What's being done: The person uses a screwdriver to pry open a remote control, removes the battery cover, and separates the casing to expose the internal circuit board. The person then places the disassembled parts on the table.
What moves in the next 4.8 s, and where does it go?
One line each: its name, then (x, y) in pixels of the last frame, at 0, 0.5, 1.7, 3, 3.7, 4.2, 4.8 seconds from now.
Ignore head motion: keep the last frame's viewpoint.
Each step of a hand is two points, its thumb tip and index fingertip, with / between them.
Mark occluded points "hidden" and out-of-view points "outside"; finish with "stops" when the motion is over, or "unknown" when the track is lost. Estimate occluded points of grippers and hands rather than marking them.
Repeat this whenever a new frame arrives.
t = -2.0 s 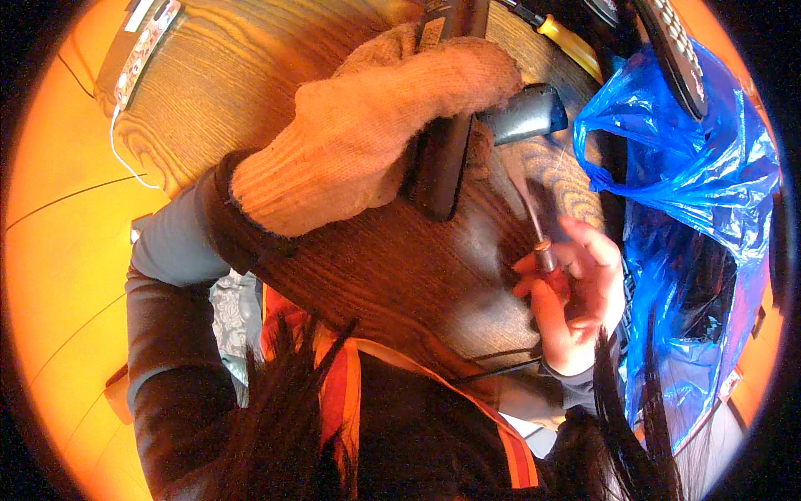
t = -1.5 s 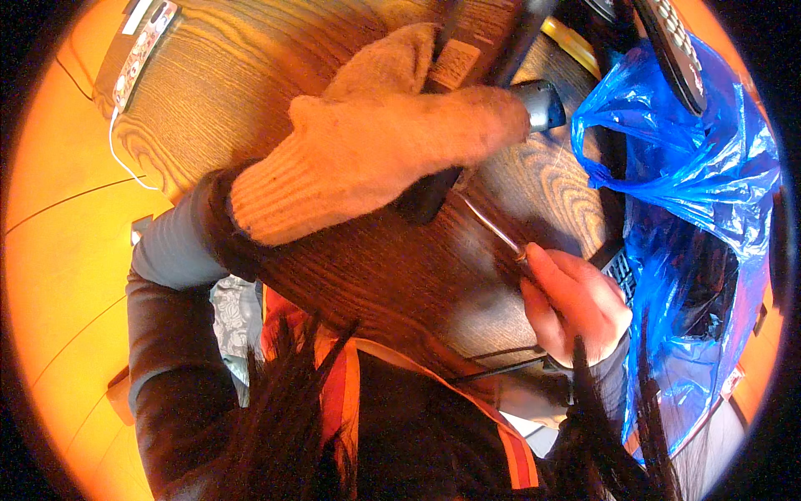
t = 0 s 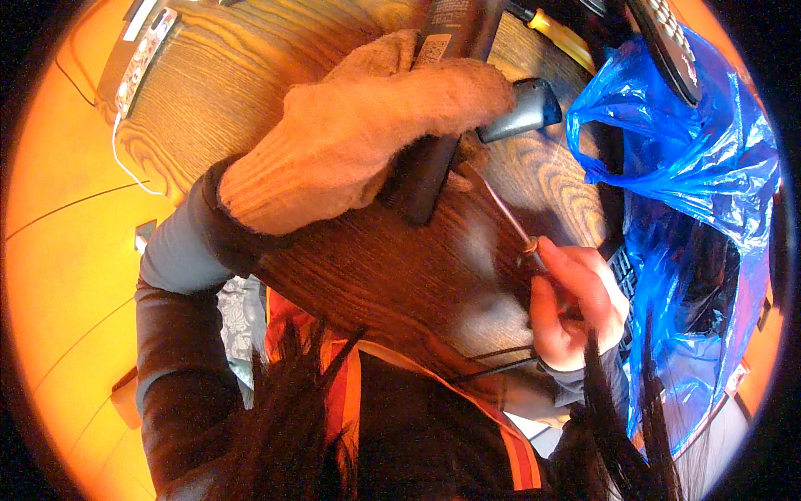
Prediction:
black remote control with QR sticker: (444, 100) (455, 103) (456, 116) (444, 116) (455, 109) (474, 143) (490, 155)
red-handled flathead screwdriver: (531, 250) (527, 254) (525, 257) (529, 260) (516, 262) (494, 254) (508, 261)
left hand: (502, 93)/(491, 105) (504, 130)/(481, 130) (504, 143)/(480, 148) (495, 87)/(490, 82) (505, 134)/(471, 141) (509, 178)/(483, 118) (516, 191)/(478, 86)
right hand: (533, 276)/(540, 240) (529, 285)/(528, 248) (528, 278)/(527, 248) (521, 285)/(533, 252) (519, 291)/(517, 254) (509, 277)/(504, 244) (531, 262)/(505, 250)

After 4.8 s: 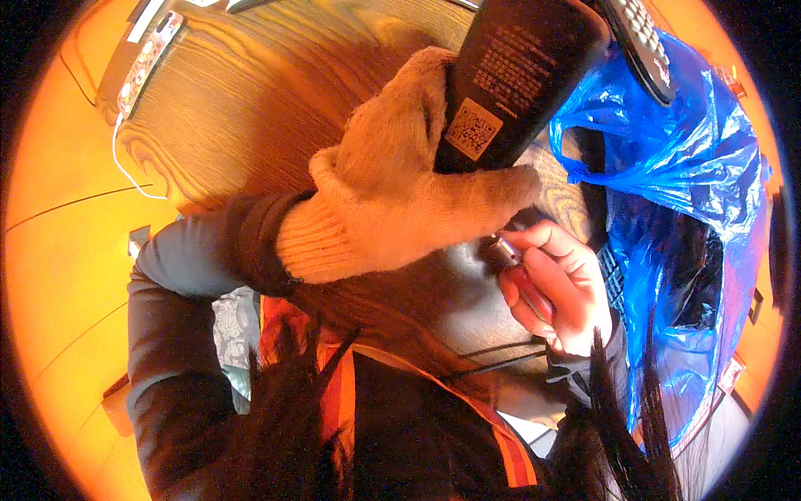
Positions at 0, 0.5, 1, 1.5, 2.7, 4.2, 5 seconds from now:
black remote control with QR sticker: (482, 148) (413, 71) (439, 79) (444, 92) (439, 91) (533, 182) (475, 116)
red-handled flathead screwdriver: (503, 250) (562, 244) (533, 239) (522, 244) (520, 229) (543, 265) (624, 243)
left hand: (508, 179)/(469, 86) (407, 4)/(472, 29) (482, 94)/(496, 76) (488, 120)/(482, 109) (488, 117)/(472, 105) (515, 253)/(516, 130) (510, 161)/(501, 155)
right hand: (525, 251)/(500, 241) (552, 263)/(567, 231) (528, 263)/(541, 229) (519, 272)/(522, 237) (518, 258)/(520, 224) (552, 253)/(540, 255) (622, 264)/(630, 244)

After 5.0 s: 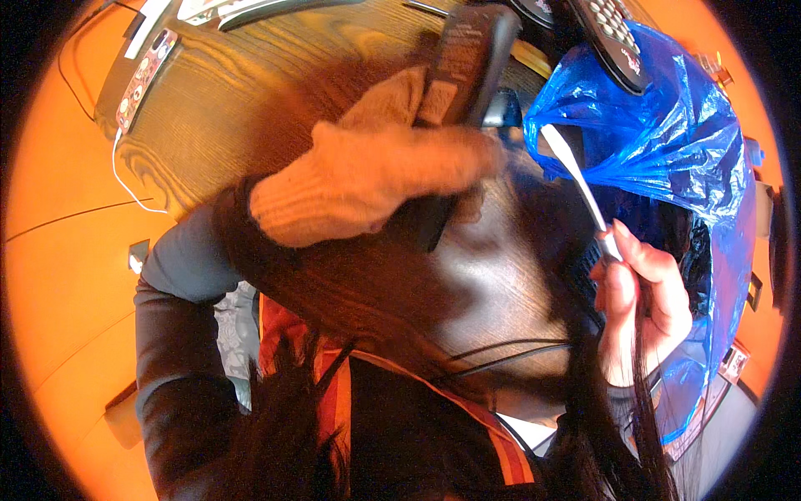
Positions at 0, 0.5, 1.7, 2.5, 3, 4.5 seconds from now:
black remote control with QR sticker: (453, 128) (445, 145) (489, 210) (449, 150) (473, 146) (448, 137)
red-handled flathead screwdriver: (607, 242) (575, 250) (514, 283) (494, 253) (508, 253) (567, 253)
left hand: (487, 169)/(481, 164) (476, 124)/(499, 156) (490, 252)/(468, 177) (502, 173)/(494, 117) (514, 192)/(495, 115) (408, 41)/(460, 53)
right hand: (605, 263)/(613, 243) (575, 266)/(581, 238) (525, 295)/(519, 273) (491, 268)/(491, 243) (521, 254)/(507, 237) (534, 259)/(569, 237)

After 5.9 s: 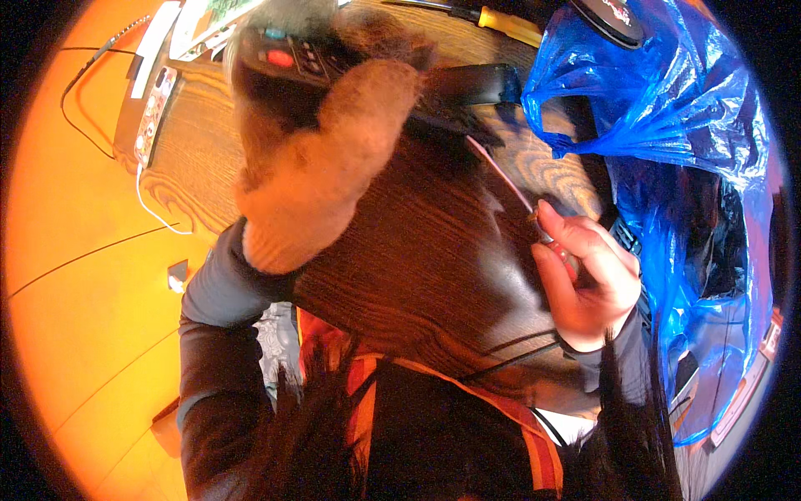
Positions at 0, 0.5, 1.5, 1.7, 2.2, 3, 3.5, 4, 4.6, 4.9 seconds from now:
black remote control with QR sticker: (350, 90) (363, 87) (469, 202) (462, 209) (481, 228) (417, 154) (413, 144) (438, 155) (455, 175) (438, 178)
red-handled flathead screwdriver: (539, 223) (544, 188) (527, 252) (522, 254) (545, 264) (520, 242) (515, 244) (508, 237) (549, 247) (558, 247)
left hand: (308, 116)/(335, 43) (347, 94)/(350, 38) (482, 249)/(414, 117) (481, 245)/(435, 135) (493, 264)/(500, 214) (401, 59)/(436, 66) (419, 73)/(434, 62) (475, 102)/(484, 87) (514, 146)/(504, 121) (490, 130)/(507, 96)
right hand: (536, 243)/(538, 212) (557, 219)/(548, 196) (531, 278)/(525, 230) (538, 269)/(513, 239) (562, 256)/(528, 242) (538, 277)/(528, 242) (532, 280)/(521, 241) (529, 276)/(514, 238) (565, 264)/(541, 238) (573, 263)/(552, 239)

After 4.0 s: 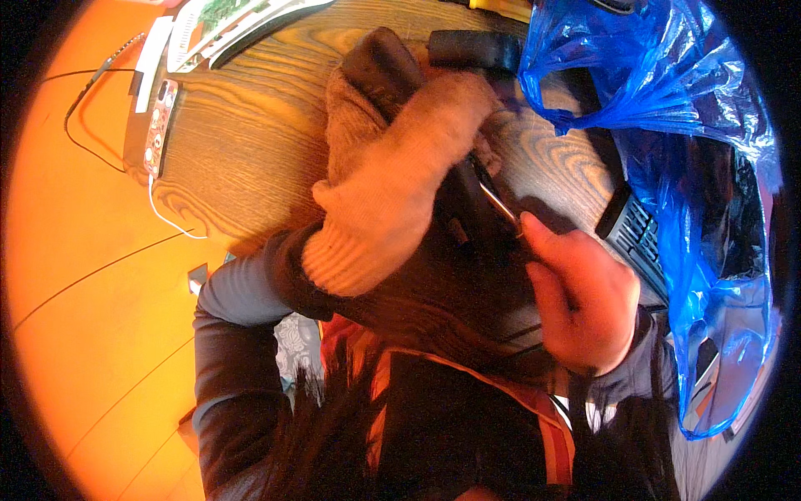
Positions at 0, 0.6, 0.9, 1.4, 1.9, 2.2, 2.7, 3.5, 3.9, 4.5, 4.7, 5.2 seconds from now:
black remote control with QR sticker: (441, 148) (460, 167) (442, 170) (438, 166) (474, 189) (482, 203) (468, 181) (542, 200) (548, 179) (411, 141) (421, 153) (437, 176)
red-handled flathead screwdriver: (519, 227) (562, 235) (571, 236) (569, 225) (536, 220) (541, 228) (533, 206) hidden hidden (553, 222) (540, 233) (547, 218)
left hand: (474, 91)/(483, 74) (519, 133)/(507, 107) (492, 118)/(509, 81) (468, 108)/(485, 78) (525, 172)/(522, 115) (527, 189)/(518, 135) (532, 136)/(516, 76) (455, 59)/(530, 66) (465, 82)/(510, 54) (403, 59)/(423, 50) (440, 87)/(444, 64) (458, 79)/(480, 61)
right hand: (542, 266)/(526, 228) (579, 253)/(553, 226) (587, 251)/(564, 228) (586, 244)/(568, 217) (571, 268)/(550, 229) (580, 269)/(563, 237) (555, 235)/(538, 199) (583, 213)/(544, 195) (582, 224)/(550, 195) (564, 246)/(551, 201) (551, 257)/(529, 213) (559, 244)/(538, 200)

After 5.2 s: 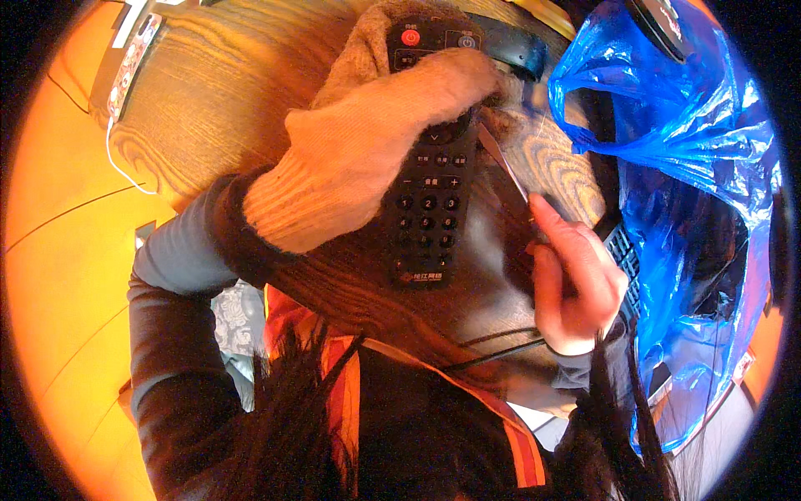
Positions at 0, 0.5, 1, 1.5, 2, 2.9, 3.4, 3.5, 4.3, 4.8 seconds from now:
black remote control with QR sticker: (434, 153) (452, 281) (427, 153) (412, 139) (411, 139) (452, 178) (452, 184) (442, 185) (389, 164) (438, 195)
red-handled flathead screwdriver: (536, 219) (498, 268) (552, 229) (526, 236) (530, 222) (521, 248) (515, 263) (506, 256) (513, 250) (500, 222)
left hand: (488, 54)/(506, 45) (494, 151)/(523, 109) (448, 23)/(485, 54) outside/(469, 11) outside/(466, 22) (420, 27)/(468, 56) (429, 17)/(473, 51) (429, 6)/(488, 56) outside/(486, 22) outside/(504, 51)
right hand: (541, 247)/(532, 199) (505, 305)/(502, 261) (529, 255)/(546, 201) (525, 259)/(519, 207) (542, 249)/(526, 203) (527, 270)/(504, 213) (521, 277)/(504, 233) (517, 270)/(499, 227) (516, 271)/(506, 227) (512, 258)/(504, 218)

